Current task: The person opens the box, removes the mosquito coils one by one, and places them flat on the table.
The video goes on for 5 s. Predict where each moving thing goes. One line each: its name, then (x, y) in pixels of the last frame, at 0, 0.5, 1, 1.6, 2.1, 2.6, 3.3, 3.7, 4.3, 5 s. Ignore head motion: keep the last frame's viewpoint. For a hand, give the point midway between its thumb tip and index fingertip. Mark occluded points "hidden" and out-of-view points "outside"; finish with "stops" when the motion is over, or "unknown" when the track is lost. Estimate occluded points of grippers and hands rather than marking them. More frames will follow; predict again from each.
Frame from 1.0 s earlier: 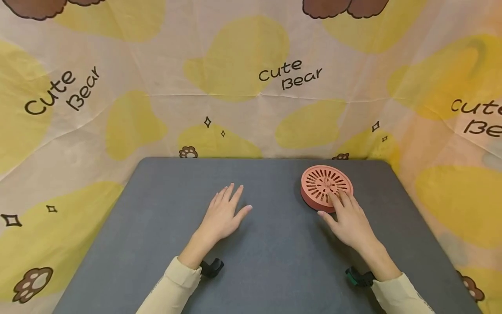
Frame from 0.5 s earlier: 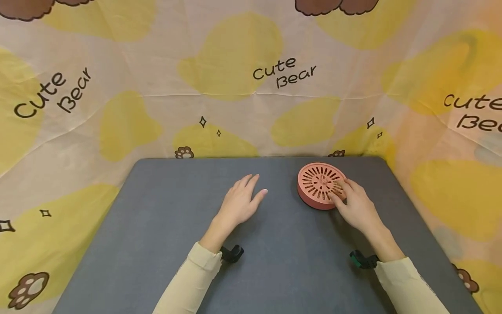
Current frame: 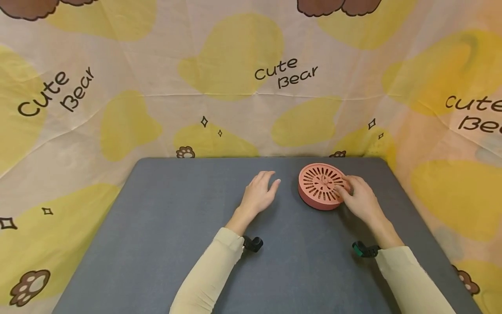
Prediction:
round pink box base: (322, 191) (322, 191) (323, 191) (322, 192) (313, 190) (299, 188) (279, 192) (269, 197) (264, 202) (263, 203)
pink slotted lid: (324, 183) (324, 183) (324, 183) (323, 184) (314, 182) (299, 180) (278, 185) (269, 190) (264, 195) (263, 197)
left hand: (275, 177) (288, 177) (303, 180) (303, 183) (293, 181) (279, 180) (258, 184) (248, 189) (243, 195) (242, 194)
right hand: (337, 182) (341, 181) (336, 181) (334, 182) (326, 180) (312, 178) (291, 183) (281, 188) (276, 194) (283, 191)

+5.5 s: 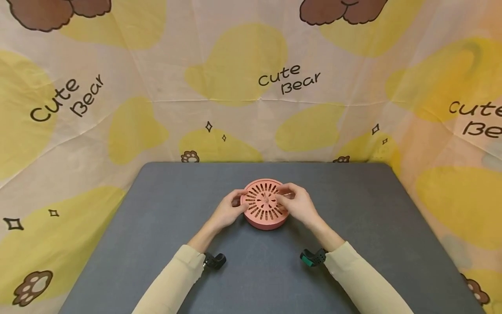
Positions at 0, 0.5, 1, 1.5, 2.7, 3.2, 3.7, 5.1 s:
pink slotted lid: (266, 201) (266, 201) (266, 202) (266, 202) (281, 198) (298, 195) (308, 187) (298, 181)
right hand: (273, 193) (263, 196) (260, 195) (260, 195) (275, 191) (293, 188) (305, 180) (295, 173)

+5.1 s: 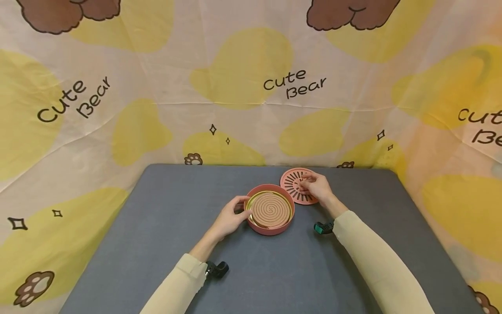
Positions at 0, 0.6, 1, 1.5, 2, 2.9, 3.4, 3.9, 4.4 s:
right hand: (299, 178) (307, 176) (298, 178) (280, 187) (266, 194) (259, 200) (259, 202) (259, 200) (264, 193)

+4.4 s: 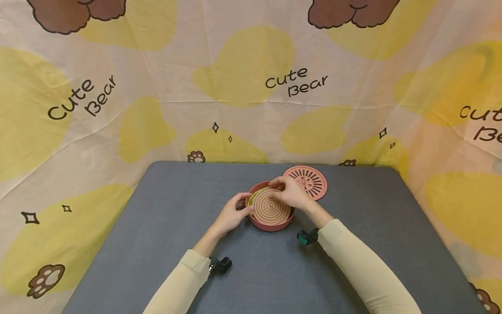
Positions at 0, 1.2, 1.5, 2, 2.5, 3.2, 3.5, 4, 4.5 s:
brown spiral mosquito coil: (271, 206) (274, 204) (279, 200) (296, 199) (318, 202) (340, 199) (346, 196) stops
right hand: (266, 190) (270, 188) (278, 184) (295, 182) (319, 185) (345, 185) (352, 183) stops

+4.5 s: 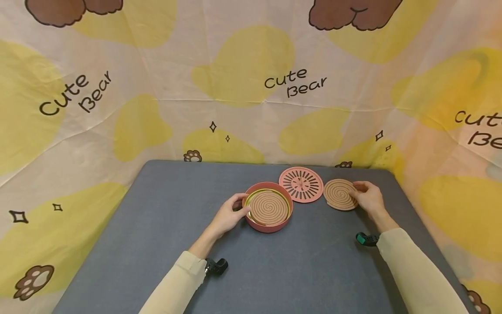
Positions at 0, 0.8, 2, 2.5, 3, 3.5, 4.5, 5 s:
right hand: (350, 187) (340, 180) (291, 185) (274, 186) (264, 190) (260, 192) stops

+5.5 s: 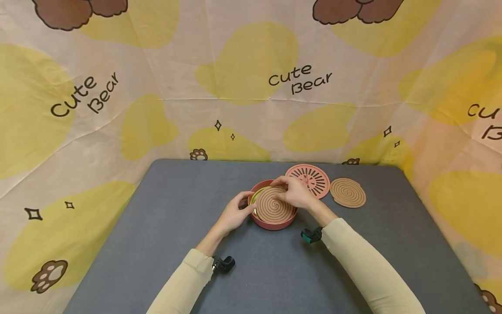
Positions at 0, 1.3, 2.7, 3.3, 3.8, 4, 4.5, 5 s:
brown spiral mosquito coil: (276, 204) (304, 198) (362, 204) (386, 206) (387, 212) stops
right hand: (268, 191) (302, 181) (366, 190) (391, 194) (391, 201) (390, 201) (384, 195) (359, 191)

